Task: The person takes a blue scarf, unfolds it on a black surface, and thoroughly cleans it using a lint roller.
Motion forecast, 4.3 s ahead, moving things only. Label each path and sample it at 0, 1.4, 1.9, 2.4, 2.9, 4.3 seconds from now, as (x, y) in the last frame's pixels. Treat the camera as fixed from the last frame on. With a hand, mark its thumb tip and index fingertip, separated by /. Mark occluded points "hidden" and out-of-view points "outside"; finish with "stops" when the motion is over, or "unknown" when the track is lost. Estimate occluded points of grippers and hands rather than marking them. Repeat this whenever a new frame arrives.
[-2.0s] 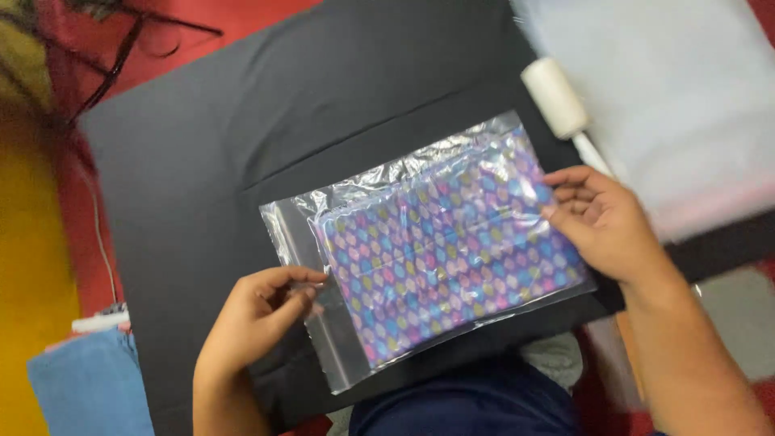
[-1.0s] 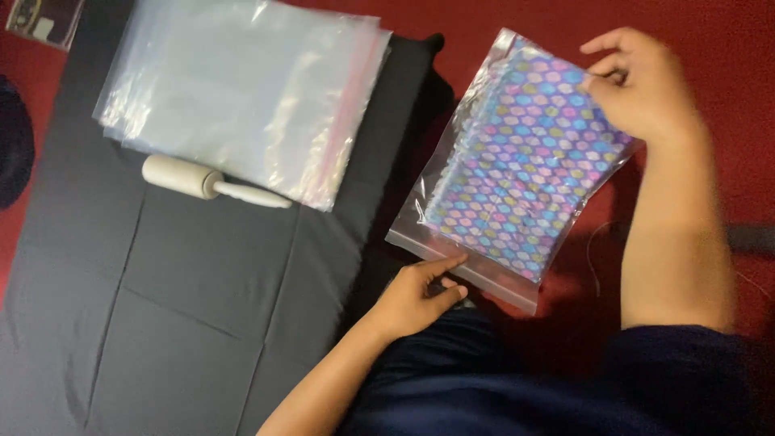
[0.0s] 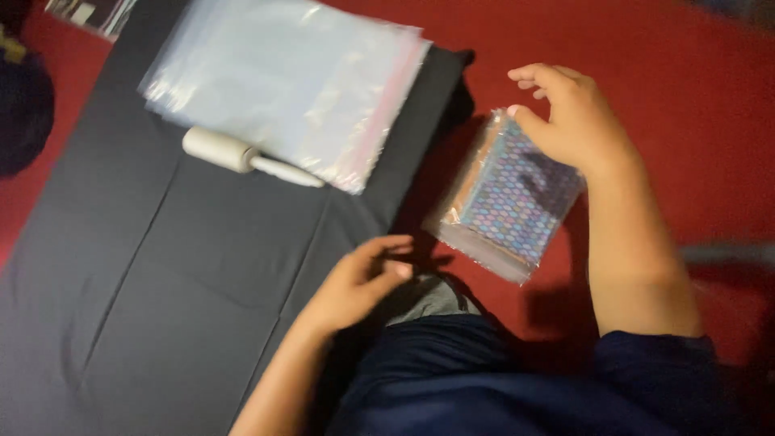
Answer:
blue scarf: (96, 428) (96, 428) (96, 428) (96, 428) (96, 428) (122, 396)
left hand: (405, 270)/(410, 241) (326, 197)/(289, 170) (325, 198)/(287, 170) (328, 214)/(295, 178) (94, 380)/(50, 360) outside
right hand: (518, 109)/(513, 75) (336, 191)/(333, 145) (334, 192)/(330, 145) (337, 197)/(329, 148) (255, 241)/(232, 200) (145, 400)/(149, 391)

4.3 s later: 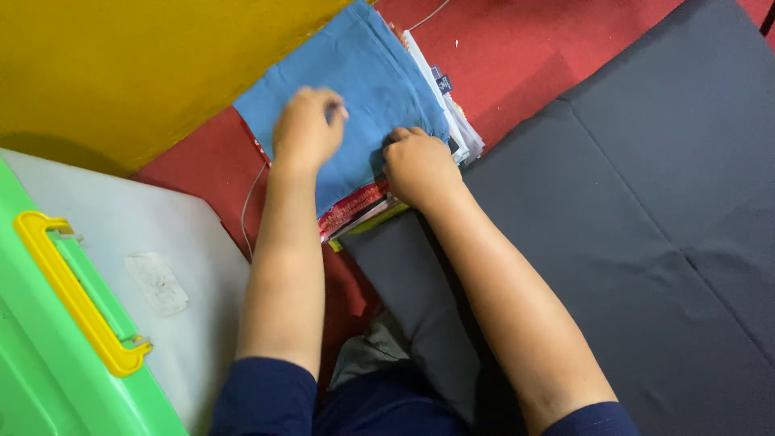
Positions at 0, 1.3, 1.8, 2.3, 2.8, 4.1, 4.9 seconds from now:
blue scarf: (357, 109) (356, 109) (394, 116) (395, 122) (680, 343) (701, 414) (662, 391)
left hand: (338, 111)/(338, 107) (328, 79)/(323, 52) (387, 162)/(399, 135) (327, 175)/(335, 157) outside outside (737, 326)/(727, 320)
right hand: (393, 169)/(395, 166) (393, 163)/(389, 145) (420, 144)/(412, 123) (489, 102)/(471, 82) outside outside (577, 433)/(596, 415)

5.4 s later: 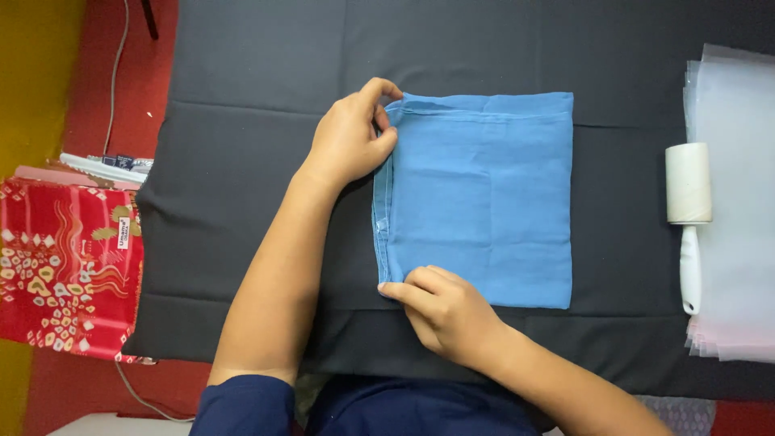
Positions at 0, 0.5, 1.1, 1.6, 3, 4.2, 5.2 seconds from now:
blue scarf: (475, 201) (479, 200) (486, 201) (494, 203) (476, 209) (511, 145) (479, 164)
left hand: (383, 133)/(399, 103) (386, 153)/(426, 156) (389, 120)/(419, 120) (400, 129)/(424, 133) (549, 129)/(565, 125) (410, 57)/(420, 43) (381, 94)/(403, 67)
right hand: (409, 295)/(384, 287) (446, 291)/(468, 306) (471, 294)/(470, 298) (448, 305)/(446, 301) (566, 288)/(585, 270) (622, 102)/(622, 102) (593, 106)/(594, 105)

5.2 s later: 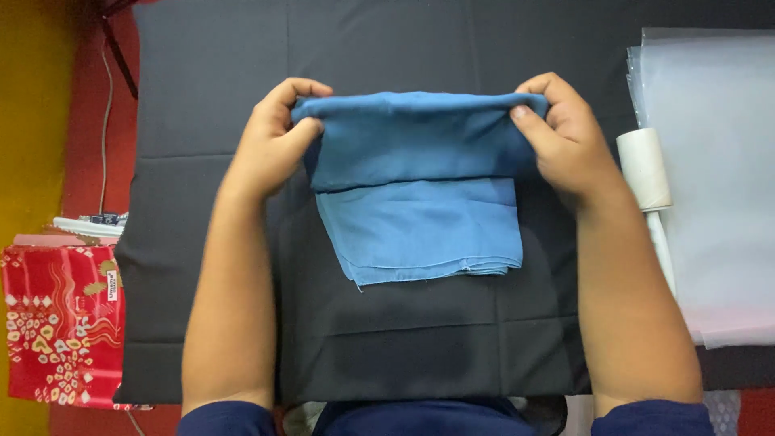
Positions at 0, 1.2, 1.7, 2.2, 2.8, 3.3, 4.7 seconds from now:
blue scarf: (418, 179) (415, 181) (418, 181) (417, 125) stops
left hand: (312, 127)/(329, 99) (317, 111)/(329, 89) (325, 102)/(330, 95) (355, 13)/outside (381, 201)/(371, 154) (358, 271)/(333, 245) (440, 296)/(425, 236)
right hand: (517, 108)/(518, 108) (510, 91)/(507, 86) (505, 92)/(506, 79) (479, 28)/outside (453, 186)/(453, 141) (484, 250)/(514, 216) (501, 223)/(569, 173)

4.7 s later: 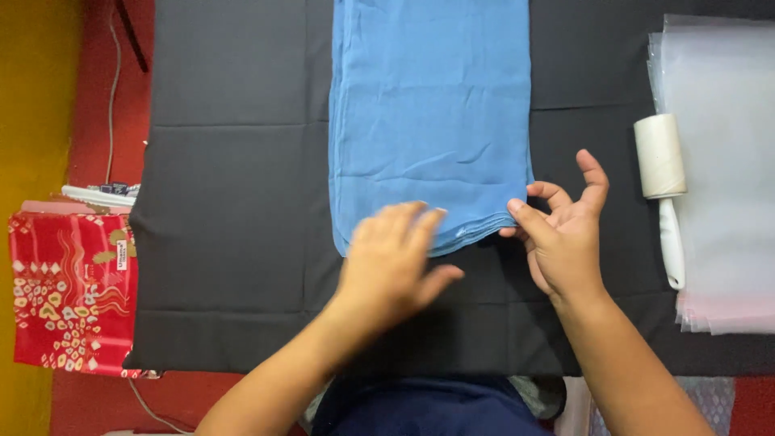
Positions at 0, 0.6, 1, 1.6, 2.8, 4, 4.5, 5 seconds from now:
blue scarf: (431, 107) (433, 98) (434, 116) (430, 143) (431, 133) stops
left hand: (452, 272)/(441, 212) (369, 216)/(379, 213) (352, 218)/(370, 223) (357, 273)/(367, 273) (432, 243)/(417, 196) (436, 253)/(415, 194) stops
right hand: (516, 203)/(587, 156) (546, 214)/(583, 173) (555, 230)/(582, 219) (544, 277)/(560, 272) (439, 241)/(443, 195) (440, 241)/(453, 192) (438, 245)/(452, 195) (440, 252)/(451, 199)

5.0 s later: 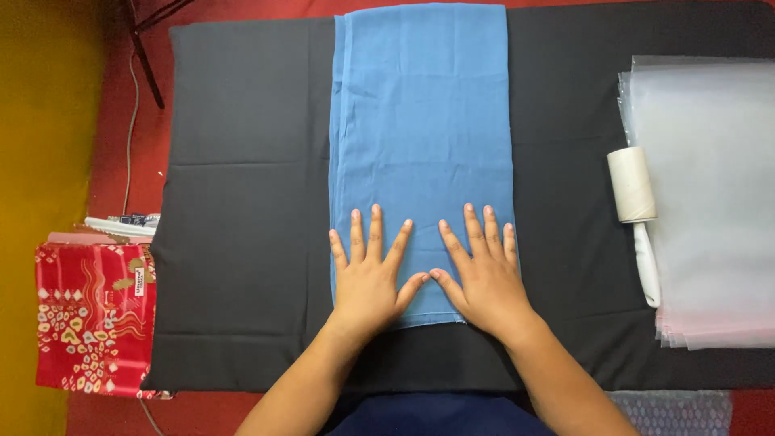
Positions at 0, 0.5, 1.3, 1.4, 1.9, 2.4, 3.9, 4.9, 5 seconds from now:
white lint roller: (637, 216) (637, 216) (537, 257) (534, 261) (529, 275) (488, 327) (391, 289) (388, 336) (392, 349)
left hand: (428, 276)/(408, 224) (426, 274)/(407, 221) (428, 300)/(417, 239) (424, 298)/(417, 247) (437, 214)/(457, 181) (412, 183)/(429, 163) (326, 114)/(357, 108) (373, 144)/(380, 129) (389, 160)/(392, 142)
right hand: (433, 273)/(441, 224) (605, 250)/(615, 232) (553, 272)/(551, 260) (551, 276)/(549, 264) (547, 285)/(544, 277) (512, 326)/(497, 319) (418, 290)/(408, 288) (417, 329)/(404, 330) (421, 342)/(407, 342)

